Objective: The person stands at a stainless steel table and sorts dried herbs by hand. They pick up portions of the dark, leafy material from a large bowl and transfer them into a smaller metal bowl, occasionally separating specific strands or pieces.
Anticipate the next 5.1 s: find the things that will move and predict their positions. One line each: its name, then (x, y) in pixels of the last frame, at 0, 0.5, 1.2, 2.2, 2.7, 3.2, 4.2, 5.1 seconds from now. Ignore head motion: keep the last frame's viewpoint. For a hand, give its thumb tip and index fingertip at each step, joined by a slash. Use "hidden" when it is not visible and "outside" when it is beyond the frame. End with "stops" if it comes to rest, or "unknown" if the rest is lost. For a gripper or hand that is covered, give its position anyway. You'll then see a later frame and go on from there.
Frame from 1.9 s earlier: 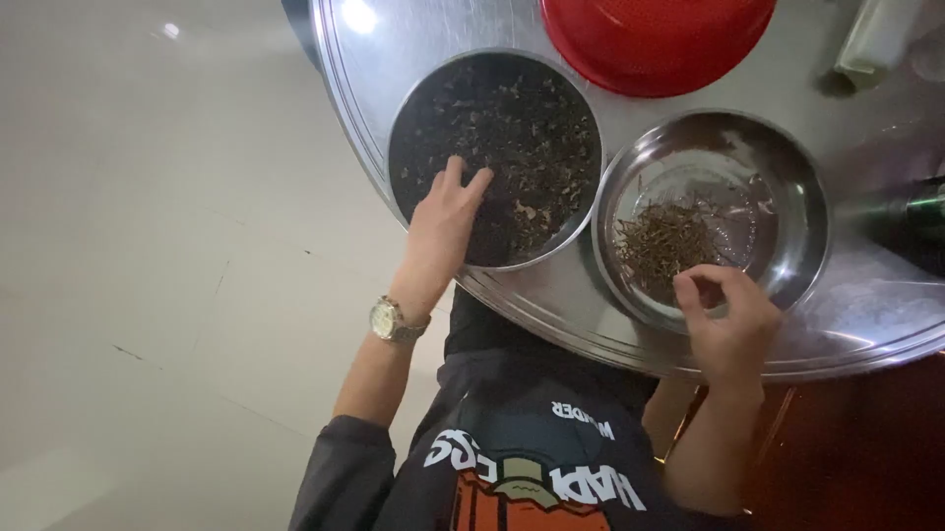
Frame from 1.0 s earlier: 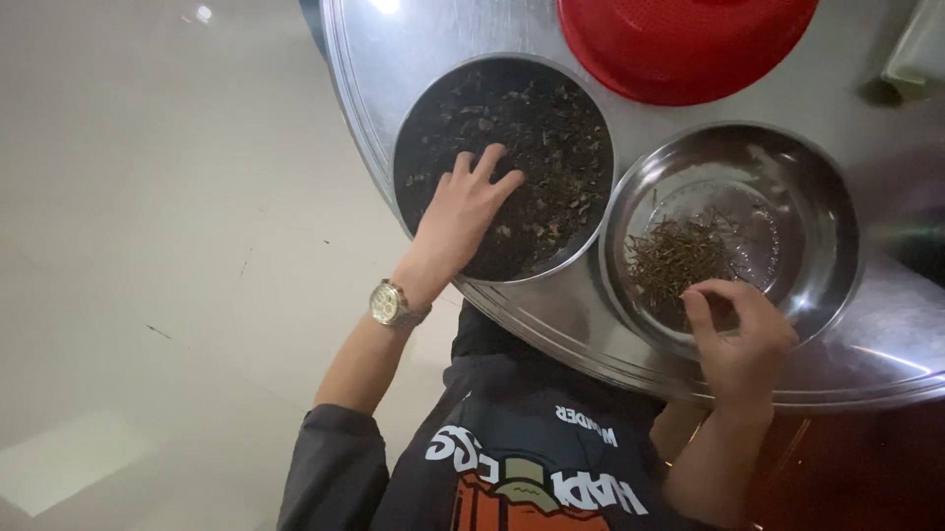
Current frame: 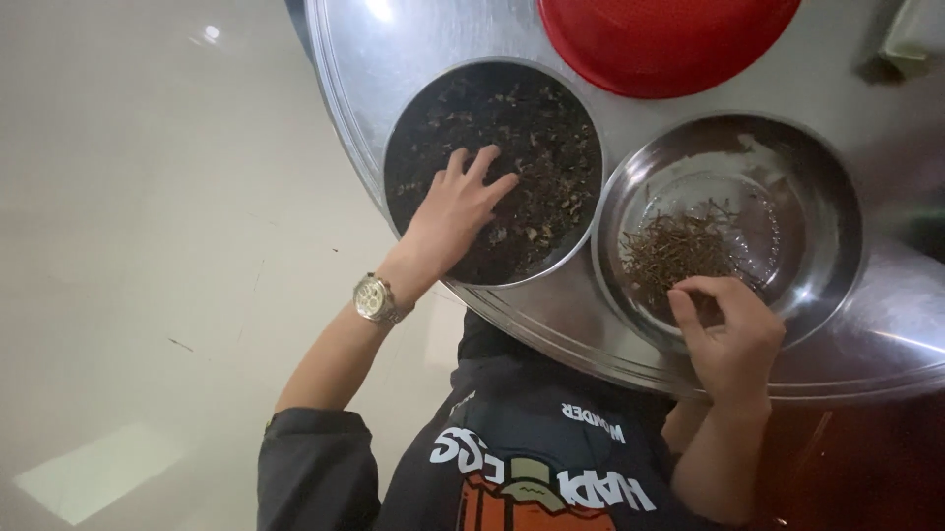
left hand: (482, 210)/(511, 178) (486, 182)/(512, 152) (464, 178)/(482, 172) (501, 179)/(481, 174) (498, 176)/(490, 172) (528, 210)/(522, 207) (512, 251)/(498, 239) (440, 223)/(448, 216)

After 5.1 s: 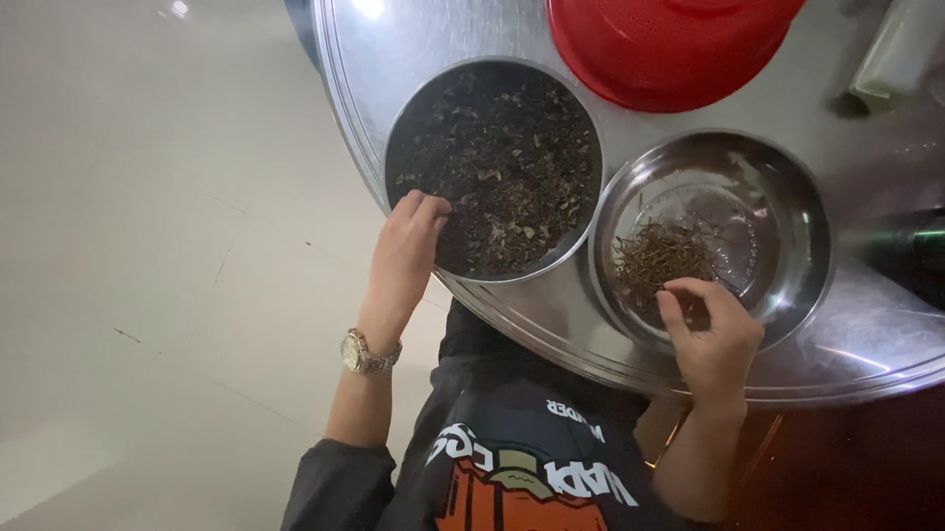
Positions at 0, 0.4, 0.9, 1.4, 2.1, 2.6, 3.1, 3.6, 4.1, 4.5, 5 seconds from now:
left hand: (440, 218)/(448, 212) (438, 216)/(447, 205) (603, 294)/(623, 279) (600, 279)/(605, 268) (476, 250)/(485, 224) (488, 244)/(495, 221) (490, 231)/(486, 230) (494, 232)/(497, 229) (635, 306)/(628, 299) (658, 314)/(644, 312) (602, 280)/(603, 271)
right hand: (661, 287)/(669, 286) (660, 288)/(667, 286) (649, 293)/(651, 288) (661, 293)/(664, 297) (665, 293)/(669, 296) (663, 292)/(666, 291) (657, 292)/(661, 291) (649, 297)/(652, 296) (636, 303)/(641, 302) (668, 307)/(664, 313) (694, 296)/(702, 299)

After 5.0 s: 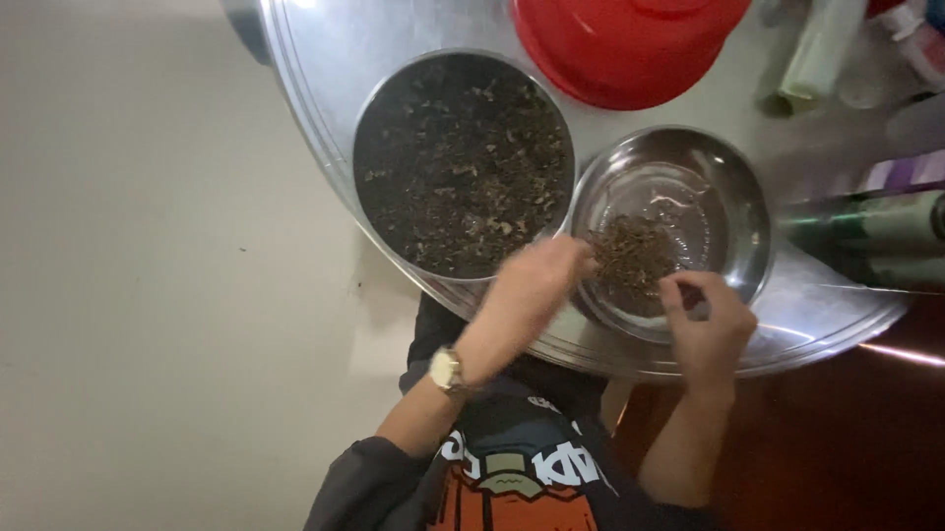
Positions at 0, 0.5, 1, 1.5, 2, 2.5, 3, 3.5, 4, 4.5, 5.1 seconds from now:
left hand: (582, 270)/(583, 261) (449, 183)/(444, 172) (446, 177)/(440, 177) (451, 170)/(448, 176) (550, 235)/(560, 232) (606, 293)/(628, 278) (477, 148)/(484, 131) (470, 144)/(489, 122) (489, 167)/(498, 160) (648, 292)/(657, 283) (451, 255)/(427, 231)
right hand: (662, 281)/(669, 282) (650, 278)/(656, 280) (651, 270)/(652, 276) (644, 269)/(647, 274) (636, 276)/(639, 273) (642, 278)/(638, 279) (656, 273)/(662, 269) (656, 277)/(657, 276) (652, 276)/(652, 273) (639, 280)/(647, 284) (672, 263)/(678, 264)

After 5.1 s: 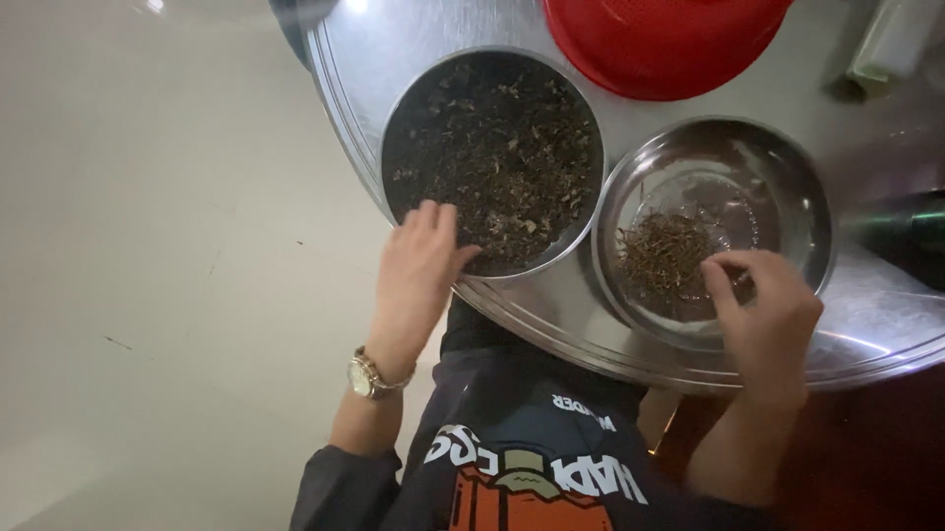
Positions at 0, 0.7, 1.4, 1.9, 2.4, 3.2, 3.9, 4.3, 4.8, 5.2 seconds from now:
left hand: (474, 253)/(450, 230) (472, 231)/(452, 210) (458, 205)/(465, 195) (466, 207)/(465, 190) (482, 214)/(477, 200) (478, 238)/(469, 219) (472, 221)/(469, 216) (465, 203)/(463, 204) (454, 233)/(446, 216) (482, 283)/(465, 280)
right hand: (707, 265)/(714, 266) (525, 216)/(522, 178) (522, 188)/(522, 182) (527, 194)/(526, 187) (619, 221)/(614, 211) (529, 207)/(528, 200) (545, 197)/(551, 190) (532, 205)/(530, 202) (504, 240)/(503, 207) (507, 247)/(488, 224)

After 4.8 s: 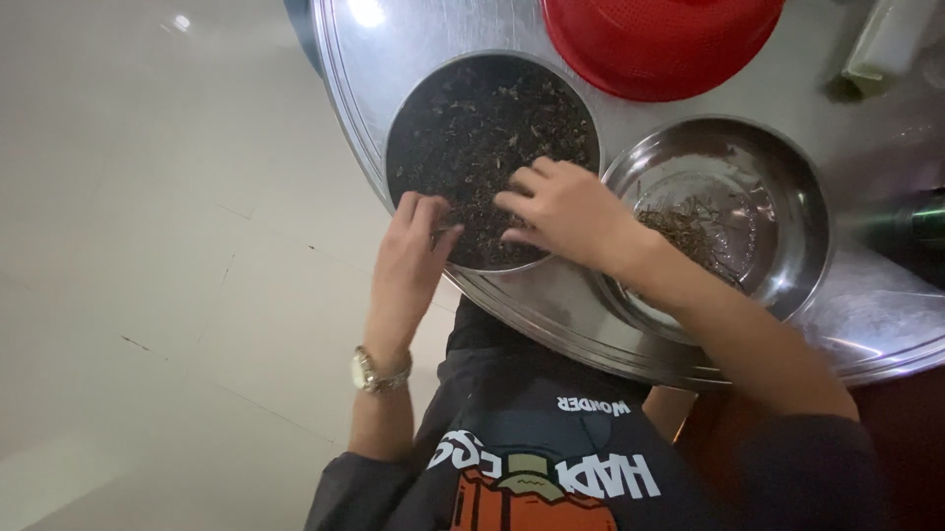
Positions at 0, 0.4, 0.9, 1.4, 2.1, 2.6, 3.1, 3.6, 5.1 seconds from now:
clump of dark dried leaves: hidden hidden hidden hidden (478, 166) (473, 187) (465, 191) (461, 189) (472, 195)
left hand: (456, 227)/(449, 211) (484, 277)/(468, 275) (487, 272)/(476, 257) (494, 255)/(478, 231) (433, 181)/(470, 155) (426, 179)/(464, 148) (418, 185)/(464, 155) (419, 187)/(462, 152) (482, 205)/(479, 164)
right hand: (505, 235)/(505, 204) (509, 243)/(490, 221) (494, 239)/(449, 185) (499, 199)/(462, 177) (474, 183)/(453, 154) (489, 162)/(459, 144) (487, 182)/(493, 179) (477, 201)/(485, 187) (491, 202)/(494, 193)

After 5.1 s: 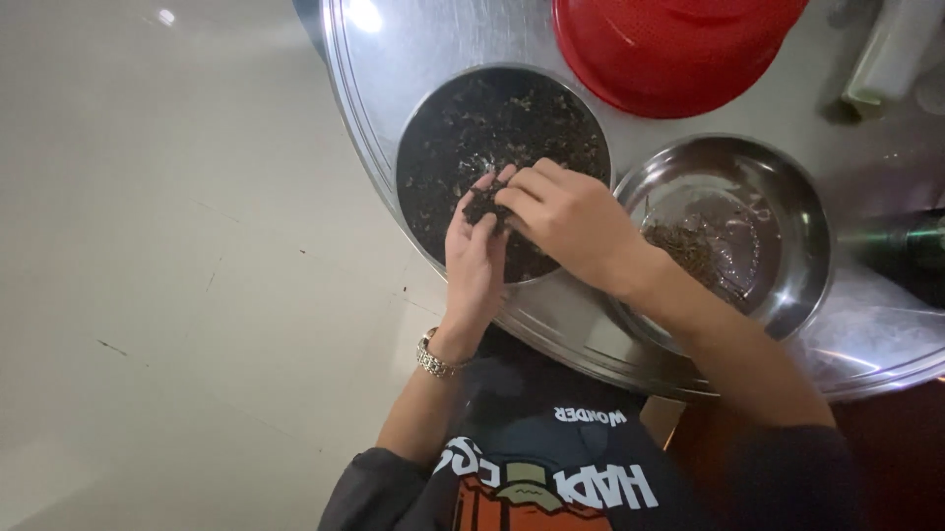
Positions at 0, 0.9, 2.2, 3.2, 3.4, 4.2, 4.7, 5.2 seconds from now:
left hand: (496, 216)/(492, 174) (504, 207)/(499, 170) (504, 209)/(503, 170) (490, 212)/(478, 164) (495, 210)/(476, 155) (496, 212)/(495, 153) (510, 231)/(512, 212) (523, 207)/(513, 204)
right hand: (505, 212)/(509, 204) (604, 214)/(615, 208) (515, 191)/(520, 191) (533, 195)/(539, 197) (531, 196)/(522, 189) (569, 225)/(576, 222) (689, 305)/(702, 305) (701, 306)/(714, 307)

